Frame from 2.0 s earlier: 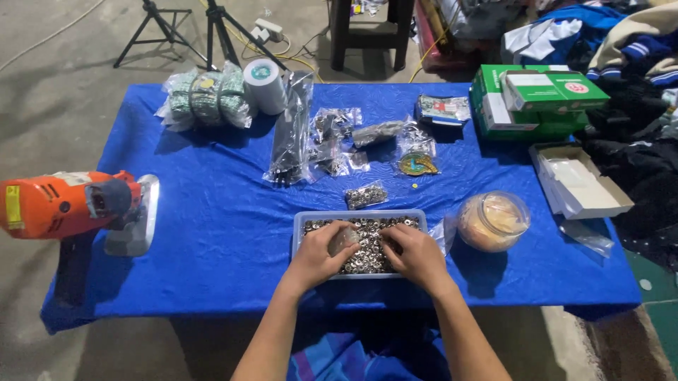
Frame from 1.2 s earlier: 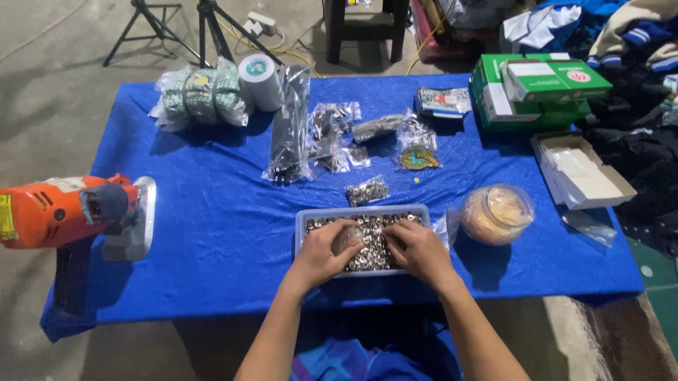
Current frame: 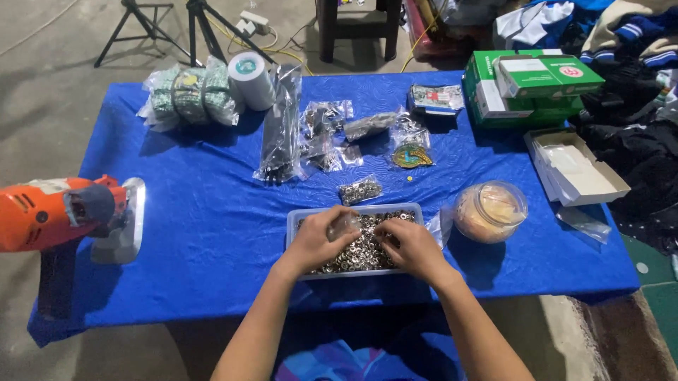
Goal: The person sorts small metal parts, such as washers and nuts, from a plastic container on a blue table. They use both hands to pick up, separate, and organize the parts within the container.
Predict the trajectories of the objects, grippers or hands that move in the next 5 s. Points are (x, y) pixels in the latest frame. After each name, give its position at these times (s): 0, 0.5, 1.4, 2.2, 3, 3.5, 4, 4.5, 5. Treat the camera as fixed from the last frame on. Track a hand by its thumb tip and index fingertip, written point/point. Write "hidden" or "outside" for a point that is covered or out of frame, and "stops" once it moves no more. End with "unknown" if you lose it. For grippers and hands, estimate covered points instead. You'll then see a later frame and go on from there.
small clear plastic bag: (343, 226) (347, 237) (338, 239) (340, 245) (343, 245) (343, 248) (342, 247) (342, 247) (357, 232)
left hand: (358, 238)/(356, 217) (358, 247)/(359, 226) (353, 248)/(349, 227) (354, 255)/(353, 231) (357, 260)/(352, 235) (357, 260)/(355, 235) (355, 262)/(352, 237) (353, 262)/(353, 234) (352, 248)/(349, 226)
right hand: (382, 241)/(376, 234) (376, 239)/(371, 237) (376, 240)/(372, 232) (370, 249)/(368, 241) (376, 239)/(370, 234) (376, 242)/(371, 236) (368, 243)/(366, 232) (356, 238)/(358, 228) (377, 223)/(379, 223)

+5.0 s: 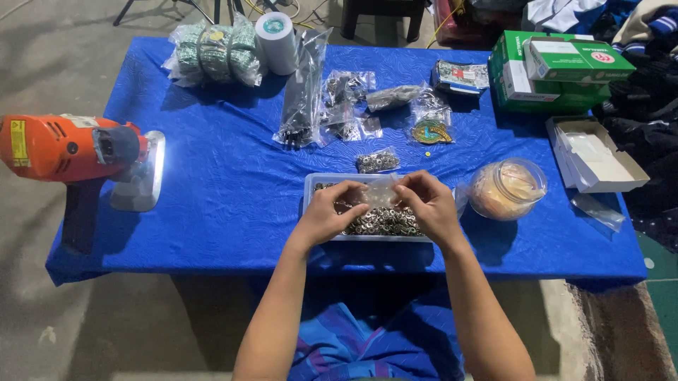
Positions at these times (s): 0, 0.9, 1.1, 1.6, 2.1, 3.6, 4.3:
small clear plastic bag: (375, 195) (380, 195) (385, 196) (370, 197) (366, 199) (372, 206) (369, 208)
left hand: (370, 209)/(368, 188) (383, 212)/(387, 178) (393, 212)/(395, 175) (381, 207)/(385, 183) (379, 211)/(380, 191) (380, 216)/(382, 195) (379, 219)/(381, 197)
right hand: (396, 187)/(397, 188) (392, 194)/(392, 192) (395, 193)/(394, 192) (404, 195)/(403, 178) (403, 205)/(395, 190) (391, 203)/(392, 196) (385, 204)/(386, 195)

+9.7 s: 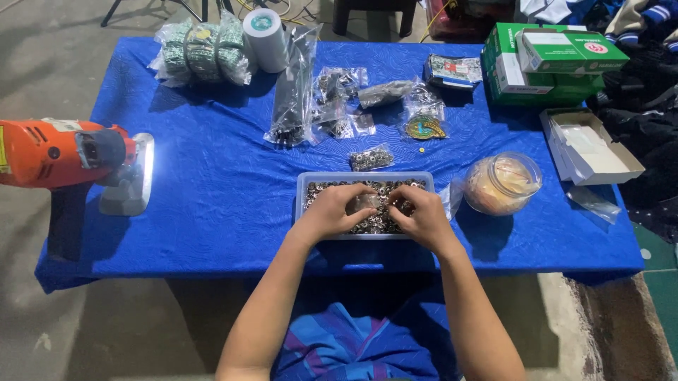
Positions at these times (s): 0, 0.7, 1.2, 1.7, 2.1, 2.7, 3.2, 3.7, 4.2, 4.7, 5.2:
right hand: (390, 207)/(387, 199) (388, 202)/(386, 194) (379, 204)/(380, 194) (380, 204)/(378, 195) (385, 199)/(379, 193) (403, 201)/(399, 189) (388, 210)/(384, 201) (391, 198)/(385, 192) (390, 204)/(383, 196) (392, 204)/(383, 196) (388, 199)/(387, 186)

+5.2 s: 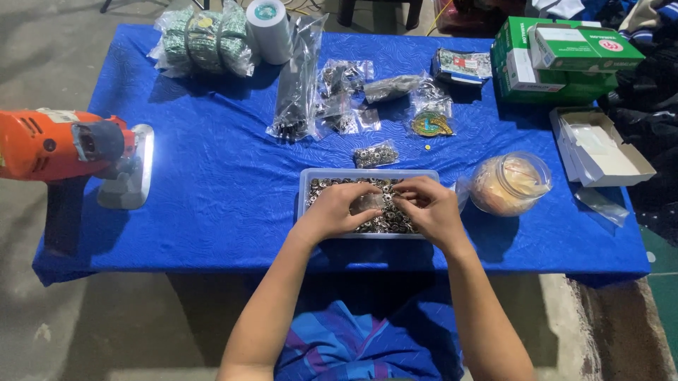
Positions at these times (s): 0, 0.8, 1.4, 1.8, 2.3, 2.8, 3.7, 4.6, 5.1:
small clear plastic bag: (368, 202) (369, 205) (367, 199) (368, 198) (368, 198) (369, 198) (370, 206) (356, 193) (366, 195)
left hand: (379, 213)/(380, 192) (379, 218)/(383, 196) (378, 206)/(378, 190) (379, 205)/(380, 191) (378, 204)/(379, 193) (378, 205)/(378, 194) (380, 217)/(386, 195) (373, 189)/(369, 181) (376, 203)/(375, 185)
right hand: (393, 198)/(392, 185) (383, 205)/(388, 190) (389, 197)/(388, 189) (381, 209)/(379, 199) (391, 199)/(383, 191) (391, 193)/(384, 191) (389, 211)/(377, 206) (380, 209)/(383, 195) (393, 198)/(383, 192)

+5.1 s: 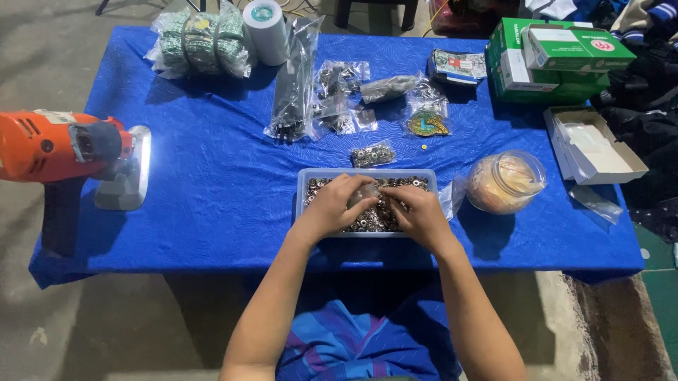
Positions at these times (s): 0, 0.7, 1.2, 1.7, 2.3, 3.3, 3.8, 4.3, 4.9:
left hand: (373, 202)/(372, 184) (377, 208)/(377, 187) (379, 210)/(379, 189) (376, 196)/(378, 181) (374, 197)/(377, 185) (380, 212)/(384, 192) (377, 209)/(380, 187) (377, 216)/(374, 189) (378, 218)/(376, 190)
right hand: (390, 198)/(380, 191) (384, 200)/(381, 196) (384, 205)/(375, 200) (383, 203)/(381, 191) (391, 199)/(382, 194) (384, 201)/(381, 190) (387, 195)/(387, 188) (387, 209)/(384, 205) (388, 205)/(383, 196)

